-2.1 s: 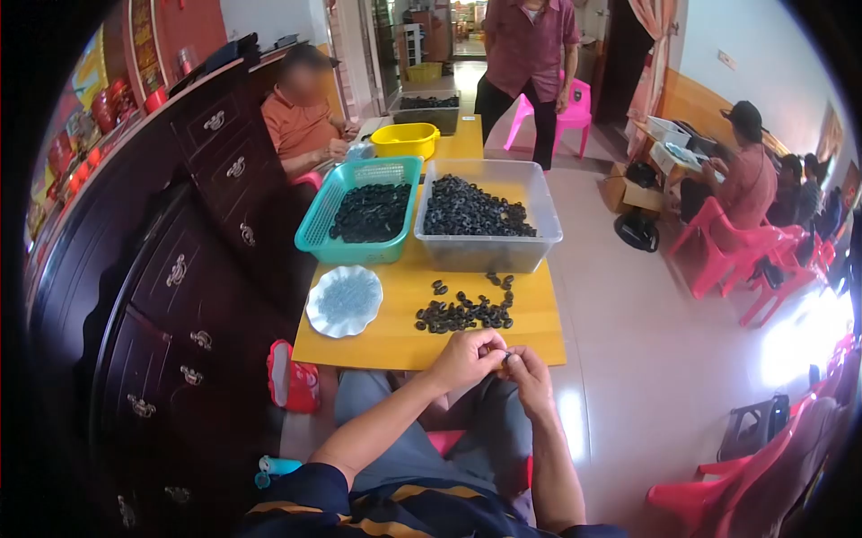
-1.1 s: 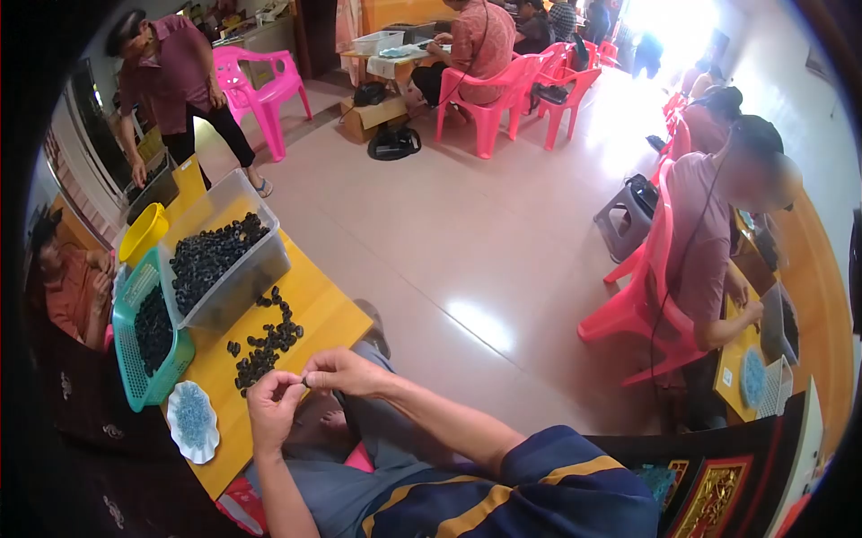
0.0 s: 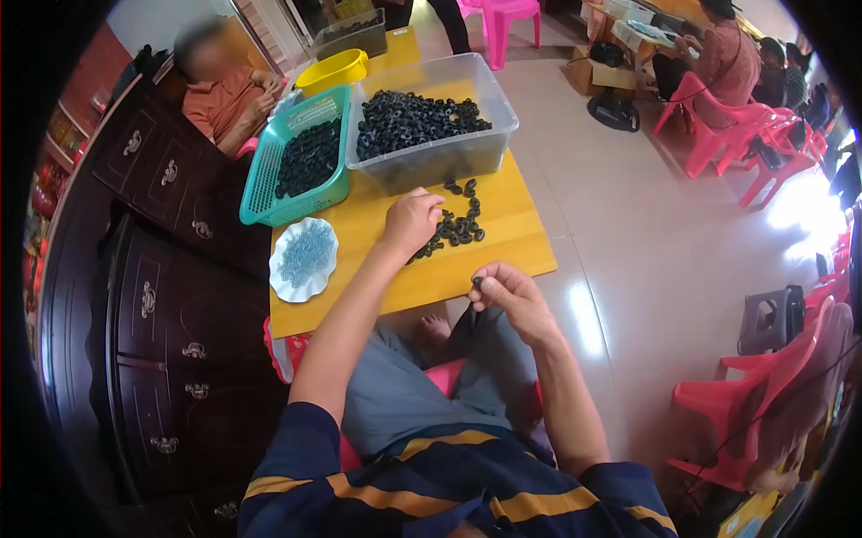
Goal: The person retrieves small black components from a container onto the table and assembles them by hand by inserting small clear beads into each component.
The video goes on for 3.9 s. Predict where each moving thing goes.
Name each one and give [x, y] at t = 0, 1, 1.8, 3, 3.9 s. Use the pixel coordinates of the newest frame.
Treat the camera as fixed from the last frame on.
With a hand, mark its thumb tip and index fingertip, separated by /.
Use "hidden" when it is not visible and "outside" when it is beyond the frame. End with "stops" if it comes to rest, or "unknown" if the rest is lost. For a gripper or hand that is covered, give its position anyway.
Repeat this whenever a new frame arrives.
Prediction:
small black oval component: [478, 282] [455, 294] [446, 300] [448, 294] [457, 285]
left hand: [437, 208]/[439, 200] [429, 286]/[430, 283] [433, 298]/[438, 294] [437, 294]/[443, 272] [457, 295]/[458, 274]
right hand: [485, 279]/[477, 280] [462, 291]/[454, 292] [453, 301]/[449, 300] [457, 294]/[451, 296] [469, 284]/[462, 285]

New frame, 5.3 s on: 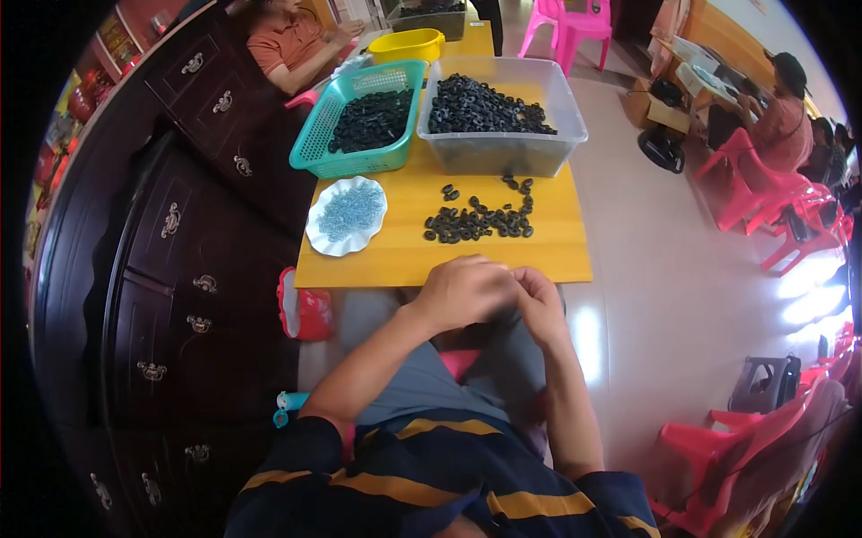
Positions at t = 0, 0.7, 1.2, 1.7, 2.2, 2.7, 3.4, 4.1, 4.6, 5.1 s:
small black oval component: [430, 235] [430, 235] [432, 236] [468, 255] [511, 278] [525, 271] [517, 272] [508, 277] [518, 272] [518, 271]
small black oval component: hidden hidden hidden hidden hidden hidden [464, 228] [475, 270] [477, 273] [482, 270]
left hand: [499, 290]/[503, 269] [405, 204]/[404, 188] [430, 246]/[431, 233] [460, 269]/[460, 265] [495, 251]/[498, 244] [499, 182]/[502, 176] [480, 227]/[478, 224] [497, 274]/[499, 270] [500, 274]/[500, 270] [506, 271]/[508, 261]
right hand: [507, 281]/[502, 280] [493, 296]/[492, 291] [494, 296]/[494, 290] [494, 290]/[489, 286] [517, 275]/[509, 270] [525, 273]/[518, 264] [518, 276]/[513, 266] [512, 279]/[506, 270] [518, 274]/[515, 268] [524, 271]/[520, 262]

